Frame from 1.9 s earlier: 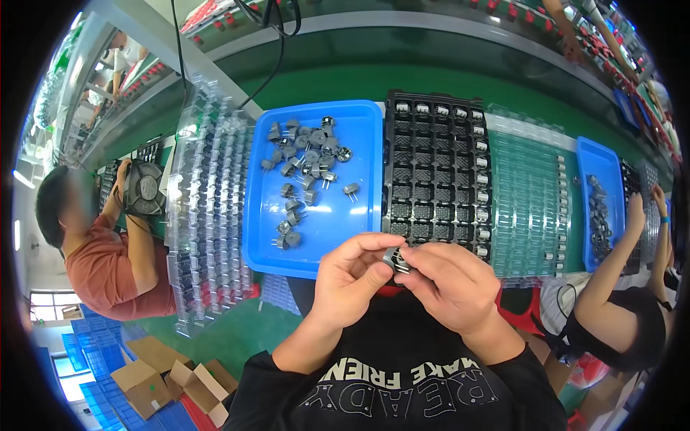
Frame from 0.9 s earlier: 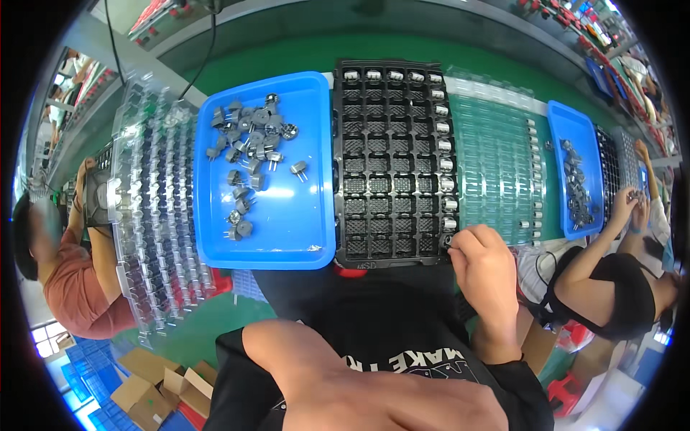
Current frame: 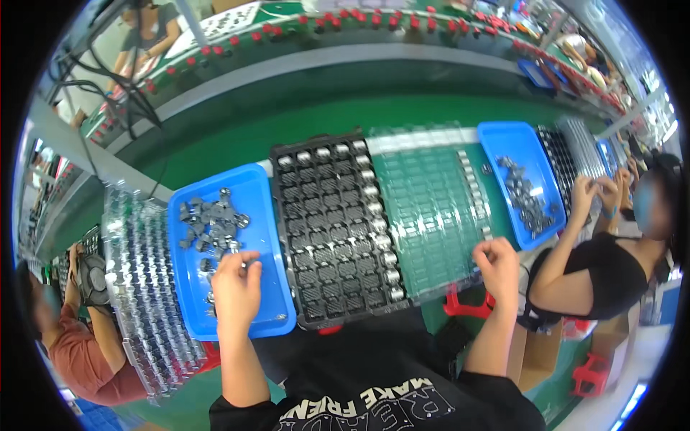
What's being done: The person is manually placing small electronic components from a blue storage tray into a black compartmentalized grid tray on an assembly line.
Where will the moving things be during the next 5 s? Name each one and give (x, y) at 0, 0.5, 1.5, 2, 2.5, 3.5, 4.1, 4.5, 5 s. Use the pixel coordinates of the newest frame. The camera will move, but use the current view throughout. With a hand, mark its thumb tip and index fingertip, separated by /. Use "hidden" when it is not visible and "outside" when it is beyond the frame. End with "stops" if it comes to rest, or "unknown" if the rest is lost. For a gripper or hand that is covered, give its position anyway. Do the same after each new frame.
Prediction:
gray plug component 2: (245, 265) (270, 288) (285, 323) (291, 318) (402, 278) (378, 303) stops
gray plug component 3: hidden hidden hidden hidden hidden hidden (203, 264) (240, 269) (290, 298)
small silver cylinder 2: (465, 254) (461, 250) (281, 326) hidden hidden hidden hidden hidden hidden
small silver cylinder 3: hidden hidden hidden hidden hidden hidden hidden (439, 228) (280, 303)
left hand: (250, 269)/(249, 251) (261, 291)/(270, 267) (264, 303)/(306, 307) (274, 296)/(311, 308) (250, 280)/(238, 257) (224, 255)/(222, 238) (217, 265)/(205, 251) (241, 277)/(233, 255) (275, 313)/(274, 272)
right hand: (477, 256)/(481, 251) (462, 255)/(462, 251) (301, 333)/(293, 320) (308, 321)/(295, 310) (413, 289)/(414, 284) (482, 232)/(493, 230) (489, 238)/(486, 230) (443, 234)/(443, 225) (287, 316)/(281, 294)

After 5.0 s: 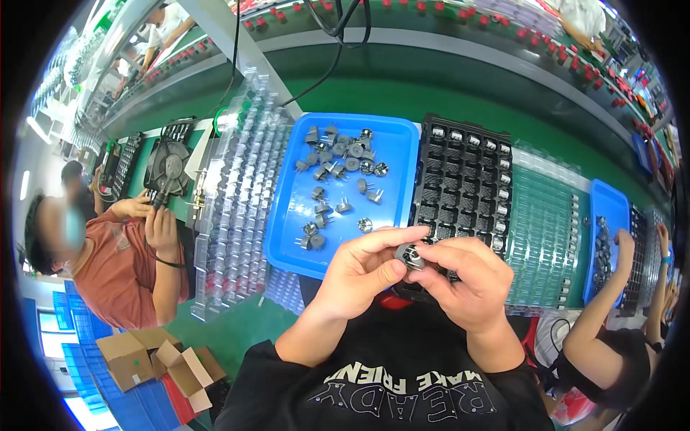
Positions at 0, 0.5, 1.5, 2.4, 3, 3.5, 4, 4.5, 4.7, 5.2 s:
gray plug component 3: (408, 255) (407, 263) (487, 158) stops
gray plug component 4: hidden hidden hidden (357, 221) (394, 259) (388, 278) (393, 282) (475, 181) (477, 178) (482, 173)
small silver cylinder 4: hidden hidden hidden hidden (426, 260) (396, 281) (400, 283) hidden hidden hidden
left hand: (406, 264)/(419, 224) (407, 277)/(417, 242) (339, 199)/(339, 181) (350, 232)/(349, 205) (381, 260)/(398, 244) (377, 274)/(397, 261) (385, 277)/(398, 266) (342, 208)/(336, 185) (327, 190)/(321, 168) (314, 185)/(315, 171)
right hand: (413, 271)/(427, 248) (416, 273)/(425, 261) (524, 162)/(520, 152) (581, 204)/(579, 197) (436, 265)/(434, 249) (394, 291)/(402, 273) (397, 293)/(404, 277) (481, 189)/(484, 188) (492, 176)/(492, 174) (566, 200)/(574, 200)

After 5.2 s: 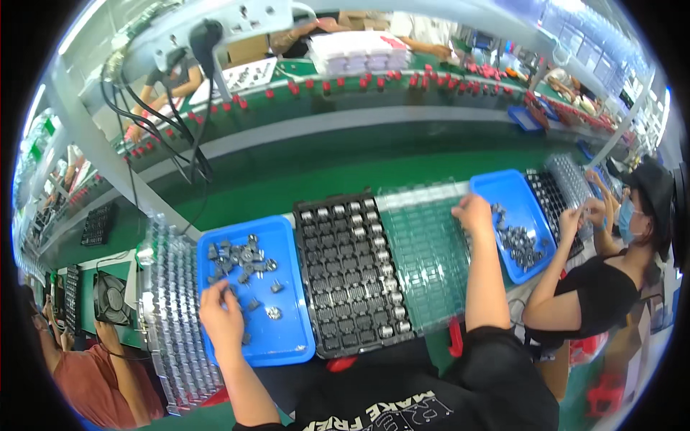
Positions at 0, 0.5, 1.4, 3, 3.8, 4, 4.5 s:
gray plug component 5: (225, 294) (234, 322) (260, 321) (360, 245) stops
gray plug component 6: hidden hidden hidden hidden (245, 302) (242, 301) (260, 328)
left hand: (227, 295)/(224, 283) (240, 314)/(239, 302) (265, 315)/(281, 298) (280, 300)/(278, 286) (257, 303)/(249, 287) (250, 301)/(251, 283) (268, 323)/(278, 302)
right hand: (454, 211)/(462, 206) (461, 209)/(460, 207) (334, 301)/(332, 284) (371, 245)/(373, 239) (467, 219)/(464, 216) (475, 220)/(473, 213) (388, 252)/(382, 242)

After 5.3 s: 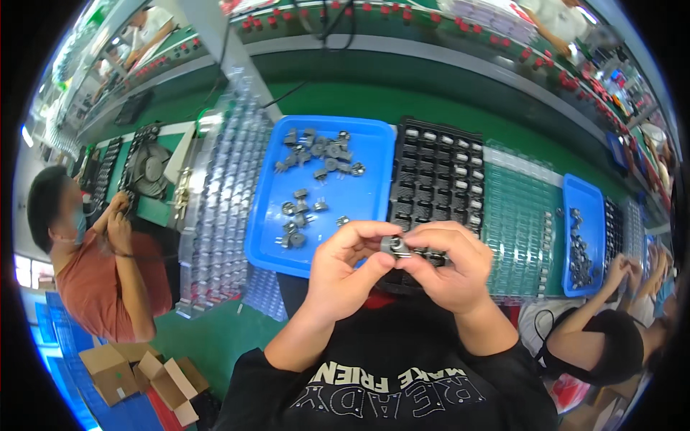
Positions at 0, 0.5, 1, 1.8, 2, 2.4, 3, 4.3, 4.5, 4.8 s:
gray plug component 6: (392, 247) (466, 201) (459, 200) stops
gray plug component 7: hidden hidden (326, 220) (347, 211) (354, 220) (372, 236) (370, 256) (458, 216) stops
small silver cylinder 7: hidden hidden hidden hidden hidden (442, 242) (382, 258) hidden hidden hidden
left hand: (393, 258)/(393, 228) (346, 226)/(345, 202) (331, 230)/(334, 210) (348, 222)/(348, 197) (348, 229)/(356, 205) (369, 246)/(378, 219) (371, 268)/(371, 238) (307, 222)/(307, 203) (303, 204)/(304, 188) (286, 201)/(296, 190)
right hand: (396, 259)/(408, 241) (467, 203)/(468, 203) (533, 207)/(545, 204) (550, 221)/(550, 215) (552, 213)/(552, 210) (444, 249)/(449, 231) (379, 269)/(385, 251) (540, 216)/(549, 216) (548, 223)/(556, 224) (550, 218)/(552, 220)

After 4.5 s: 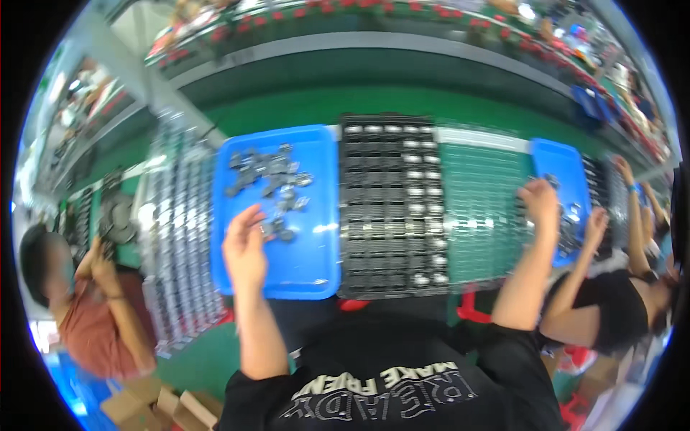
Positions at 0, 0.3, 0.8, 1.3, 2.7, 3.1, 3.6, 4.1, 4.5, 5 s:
gray plug component 8: (260, 231) (256, 230) (282, 235) (327, 251) hidden (416, 225) stops
gray plug component 9: hidden hidden hidden hidden (283, 236) (263, 234) (272, 231) (269, 238) (316, 252) (323, 271)
small silver cylinder 9: hidden hidden hidden hidden hidden hidden hidden hidden (444, 219) (334, 274)
left hand: (258, 223)/(257, 206) (240, 225)/(249, 211) (259, 231)/(279, 220) (291, 266)/(315, 233) (288, 245)/(283, 224) (272, 245)/(265, 227) (286, 242)/(276, 221) (269, 245)/(266, 223) (308, 264)/(313, 232) (323, 282)/(324, 250)
right hand: (524, 192)/(532, 191) (525, 186)/(527, 188) (522, 187)/(522, 182) (366, 263)/(368, 246) (438, 223)/(445, 219) (442, 215)/(446, 204) (521, 200)/(522, 197) (522, 208)/(521, 199) (449, 222)/(449, 211) (335, 286)/(336, 263)

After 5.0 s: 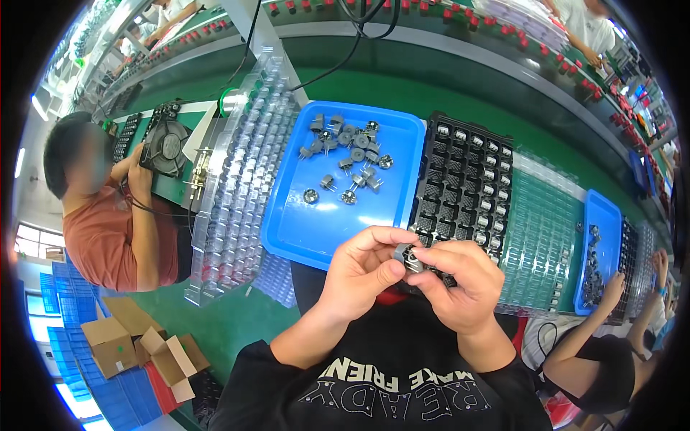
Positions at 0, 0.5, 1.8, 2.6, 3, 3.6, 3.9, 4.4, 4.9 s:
gray plug component 9: (405, 255) (402, 264) hidden (476, 253) (476, 253) hidden hidden hidden hidden
gray plug component 10: hidden hidden (333, 193) (351, 216) (345, 222) hidden hidden hidden (398, 254)
small silver cylinder 10: hidden hidden hidden hidden hidden hidden (550, 247) (520, 252) (466, 262)
left hand: (401, 266)/(407, 235) (398, 276)/(402, 250) (339, 202)/(336, 186) (365, 226)/(363, 203) (357, 232)/(354, 210) (474, 266)/(478, 258) (474, 261)/(476, 255) (476, 265)/(480, 254) (394, 259)/(410, 233)
right hand: (409, 273)/(422, 250) (406, 276)/(415, 256) (474, 258)/(475, 256) (561, 247)/(566, 246) (562, 251)/(568, 247) (567, 260)/(568, 252) (551, 248)/(551, 240) (528, 253)/(529, 238) (464, 271)/(472, 252)

